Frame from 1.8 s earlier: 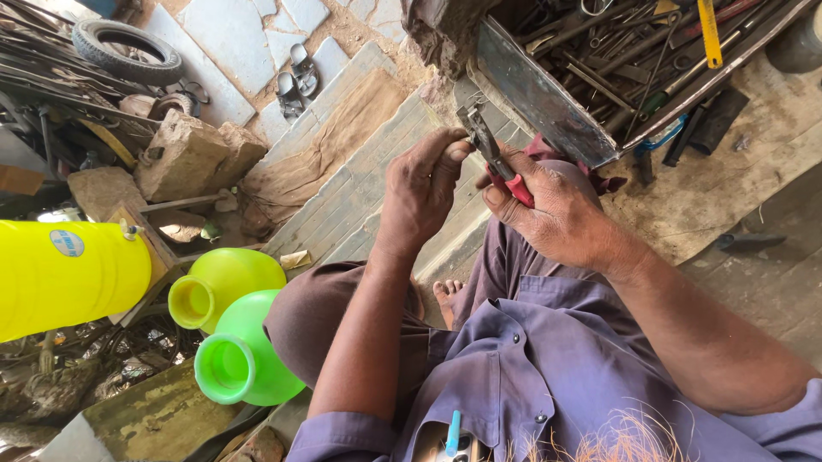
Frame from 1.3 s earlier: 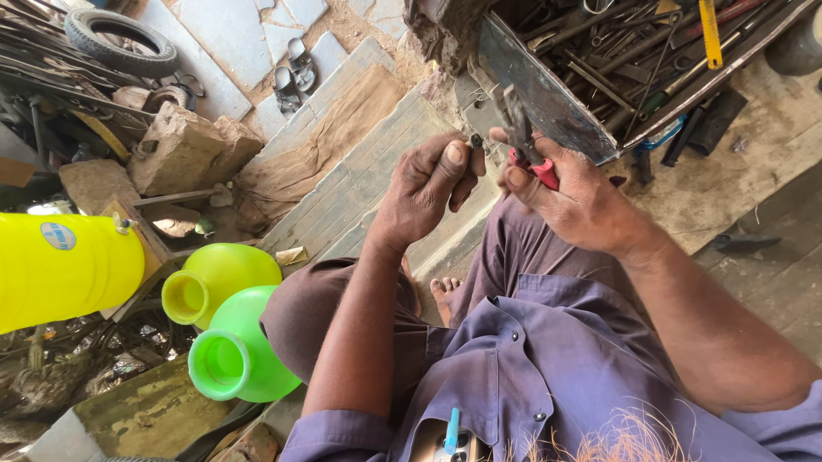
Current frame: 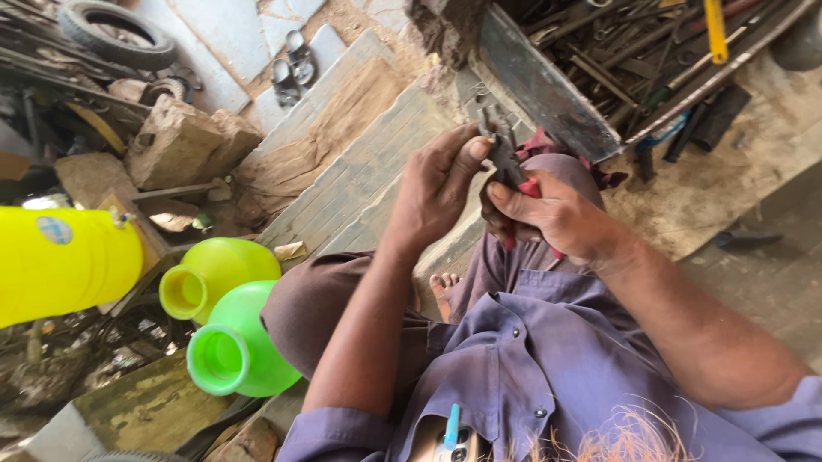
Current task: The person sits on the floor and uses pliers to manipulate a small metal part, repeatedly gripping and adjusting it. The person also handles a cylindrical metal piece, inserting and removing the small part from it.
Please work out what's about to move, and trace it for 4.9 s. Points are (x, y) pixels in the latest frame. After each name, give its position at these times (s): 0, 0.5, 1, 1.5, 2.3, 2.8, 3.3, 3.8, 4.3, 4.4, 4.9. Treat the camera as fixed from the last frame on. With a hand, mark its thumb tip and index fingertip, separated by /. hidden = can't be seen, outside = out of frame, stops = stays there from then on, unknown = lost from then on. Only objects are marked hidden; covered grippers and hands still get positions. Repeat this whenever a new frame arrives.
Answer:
red-handled pliers: (509, 167) (506, 164) (503, 153) (503, 159) (503, 158) (508, 166) (502, 156) (510, 164) (521, 192) (523, 178) (525, 178)
small metal valve part: (491, 139) (486, 137) (487, 151) (487, 146) (489, 147) (489, 148) (485, 151) (497, 150) (497, 155) (497, 145) (476, 124)
left hand: (481, 144)/(489, 141) (475, 140)/(481, 129) (485, 145)/(479, 129) (480, 147)/(479, 132) (485, 148)/(480, 141) (481, 147)/(482, 146) (474, 158)/(477, 149) (494, 156)/(485, 145) (488, 148)/(497, 172) (476, 137)/(489, 148) (460, 119)/(479, 125)
right hand: (496, 191)/(501, 220) (489, 189)/(481, 194) (486, 185)/(494, 170) (484, 193)/(498, 202) (483, 187)/(493, 204) (496, 188)/(479, 202) (483, 191)/(486, 187) (484, 190)/(502, 207) (508, 207)/(522, 235) (511, 198)/(524, 223) (512, 183)/(472, 194)

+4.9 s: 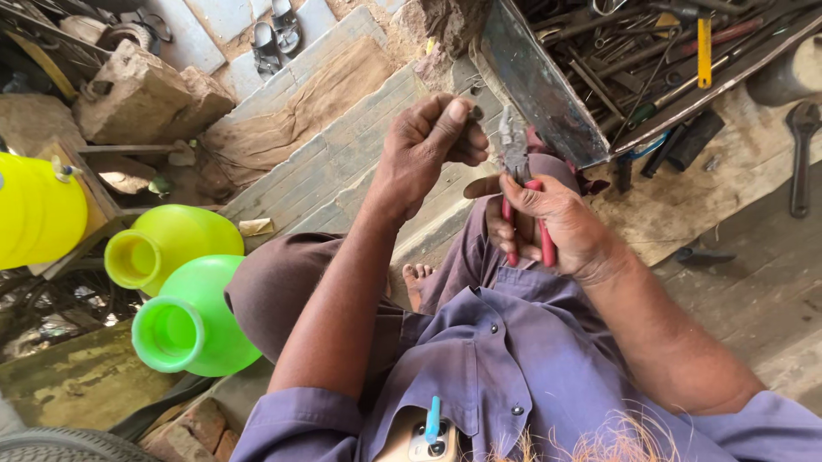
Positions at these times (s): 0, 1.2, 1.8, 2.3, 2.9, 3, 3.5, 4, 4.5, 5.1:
red-handled pliers: (519, 173) (522, 149) (515, 138) (517, 144) (504, 162) (541, 130) (517, 136) (520, 146) (534, 162) (519, 146)
small metal valve part: (475, 113) (494, 118) (498, 118) (503, 125) (484, 108) (481, 105) (496, 124) (494, 132) (512, 133) (500, 134)
left hand: (460, 106)/(477, 115) (478, 109)/(491, 122) (486, 114)/(485, 116) (491, 122)/(492, 120) (483, 111)/(496, 99) (472, 105)/(488, 86) (482, 116)/(495, 76) (483, 116)/(504, 72) (496, 137)/(499, 153) (493, 130)/(494, 144)
right hand: (506, 177)/(463, 184) (496, 173)/(494, 148) (487, 165)/(485, 148) (487, 175)/(494, 152) (481, 185)/(476, 191) (499, 165)/(493, 158) (489, 170)/(493, 151) (496, 175)/(501, 147) (513, 186)/(499, 202) (495, 181)/(497, 152)

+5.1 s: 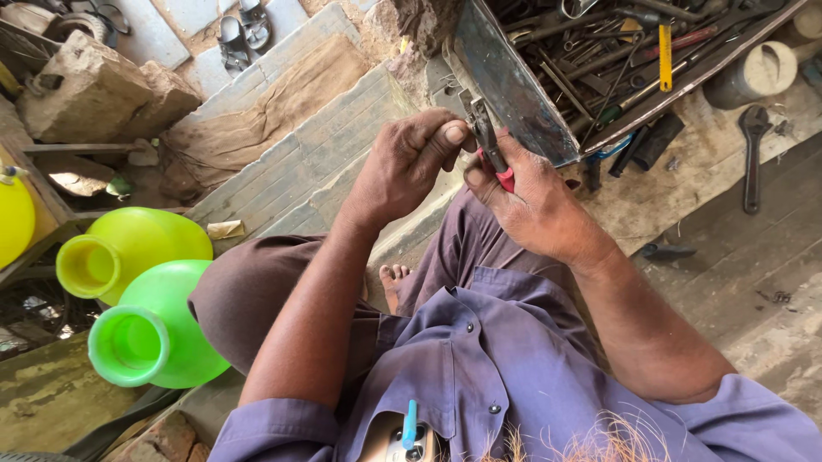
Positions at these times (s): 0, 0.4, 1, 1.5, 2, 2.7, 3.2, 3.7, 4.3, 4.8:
red-handled pliers: (489, 142) (495, 158) (492, 167) (487, 154) (500, 170) (488, 154) (486, 166) (487, 163) (488, 171) (483, 162)
small metal valve part: (470, 130) (478, 132) (474, 139) (471, 142) (463, 130) (464, 135) (460, 147) (468, 151) (471, 158) (471, 151)
left hand: (463, 126)/(465, 140) (468, 135)/(463, 144) (461, 142)/(459, 147) (460, 136)/(456, 155) (450, 129)/(453, 139) (450, 131)/(456, 148) (452, 137)/(459, 137) (459, 139)/(459, 162) (467, 158)/(463, 169) (467, 151)/(451, 170)
right hand: (467, 177)/(468, 149) (471, 179)/(467, 191) (467, 189)/(463, 197) (460, 173)/(461, 170) (477, 188)/(458, 208) (460, 181)/(466, 168) (461, 192)/(458, 196) (466, 188)/(474, 165) (467, 203)/(464, 199) (464, 188)/(473, 187)

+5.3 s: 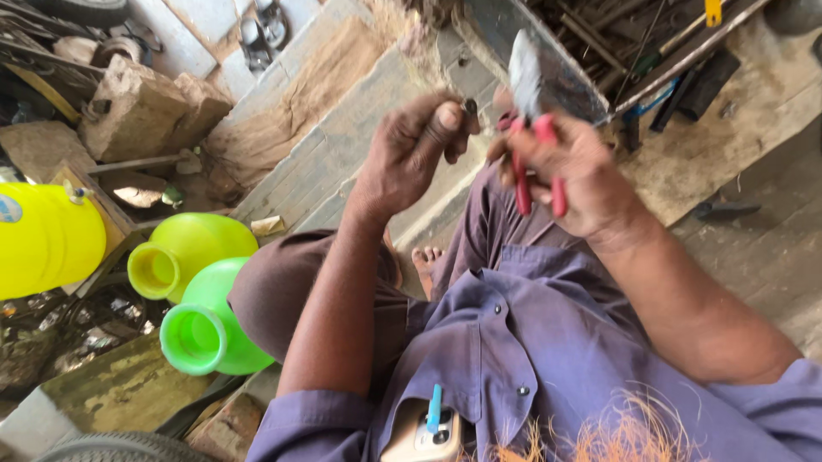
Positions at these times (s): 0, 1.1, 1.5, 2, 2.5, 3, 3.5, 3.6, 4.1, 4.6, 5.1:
red-handled pliers: (529, 113) (508, 126) (520, 103) (502, 127) (579, 115) (622, 129) (702, 180) (702, 187) (726, 235) (616, 165) (552, 185)
small metal valve part: (469, 108) (487, 110) (468, 95) (474, 95) (479, 116) hidden hidden hidden hidden hidden hidden
dark tube piece with valve stem: (726, 212) (726, 212) (726, 212) (726, 212) (726, 212) (726, 212) (726, 212) (726, 212) (709, 221) (581, 148) (482, 113)
left hand: (455, 106)/(469, 124) (477, 111)/(472, 107) (458, 104)/(461, 95) (459, 100)/(465, 100) (480, 127)/(480, 106) (486, 158)/(493, 115) (476, 155)/(477, 131) (468, 155)/(468, 130) (476, 160)/(474, 139) (534, 176)/(547, 119) (499, 132)/(484, 70)
right hand: (521, 135)/(504, 131) (486, 152)/(494, 143) (498, 121)/(487, 122) (494, 145)/(484, 168) (531, 112)/(517, 135) (587, 130)/(581, 136) (681, 154)/(680, 162) (678, 164)/(672, 176) (727, 203)/(713, 223) (584, 176)/(577, 181) (543, 177)/(522, 169)

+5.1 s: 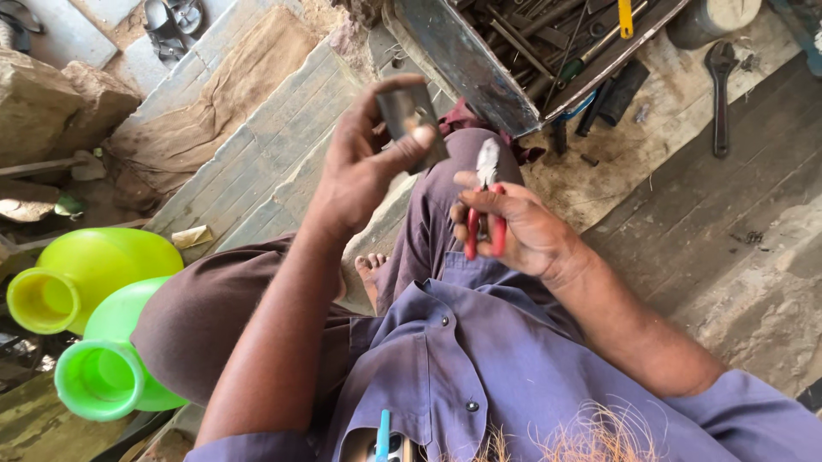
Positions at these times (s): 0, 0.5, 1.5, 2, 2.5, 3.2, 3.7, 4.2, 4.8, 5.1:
red-handled pliers: (487, 190) (477, 153) (466, 139) (442, 134) (434, 146) (410, 125) (434, 114) (446, 121) (463, 115) (451, 123)
dark tube piece with valve stem: (412, 124) (377, 95) (382, 88) (376, 86) (382, 91) (366, 107) (357, 95) (383, 79) (409, 64) (382, 101)
left hand: (432, 140)/(414, 76) (415, 121)/(378, 32) (403, 98)/(398, 64) (404, 95)/(388, 58) (419, 104)/(382, 60) (359, 64)/(396, 109) (411, 82)/(350, 15) (390, 97)/(355, 25) (384, 84)/(367, 47) (388, 70)/(420, 94)
right hand: (478, 183)/(457, 174) (463, 196)/(451, 163) (450, 175)/(460, 112) (428, 177)/(442, 105) (413, 183)/(421, 161) (421, 147)/(421, 119) (417, 155)/(424, 132) (437, 165)/(428, 145) (445, 164)/(444, 141) (443, 160)/(454, 127)

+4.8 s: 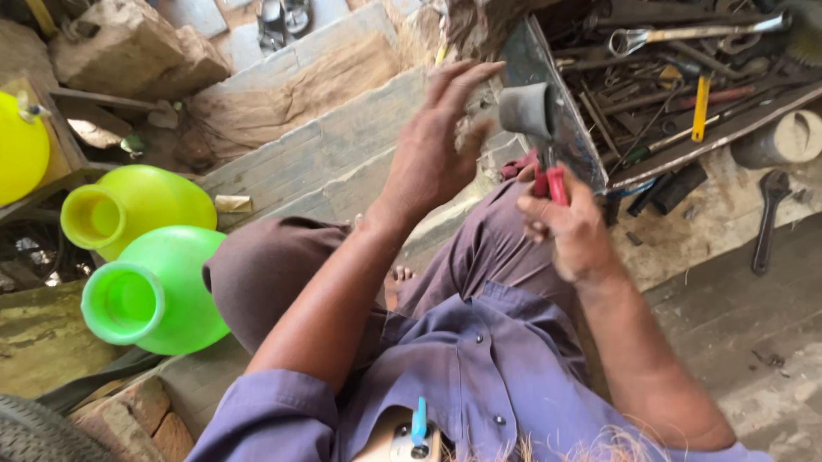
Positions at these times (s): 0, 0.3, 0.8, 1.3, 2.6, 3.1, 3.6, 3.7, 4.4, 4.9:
red-handled pliers: (547, 167) (536, 171) (544, 173) (535, 184) (540, 185) (523, 187) (529, 181) (523, 184) (538, 183) (538, 179)
dark tube piece with valve stem: (527, 110) (494, 133) (504, 130) (505, 128) (518, 141) (489, 125) (485, 130) (476, 155) (508, 133) (504, 138)
left hand: (502, 120)/(493, 88) (499, 111)/(512, 139) (514, 117)/(520, 96) (523, 124)/(510, 88) (528, 151)/(500, 109) (501, 150)/(477, 85) (506, 147)/(484, 124) (483, 121)/(485, 148) (515, 171)/(495, 100) (509, 146)/(491, 103)
right hand: (519, 203)/(521, 184) (518, 200)/(536, 174) (521, 206)/(534, 176) (514, 213)/(526, 187) (518, 212)/(520, 191) (501, 214)/(517, 190) (507, 221)/(517, 194) (503, 214)/(524, 187) (519, 220)/(516, 201) (511, 223)/(520, 199)

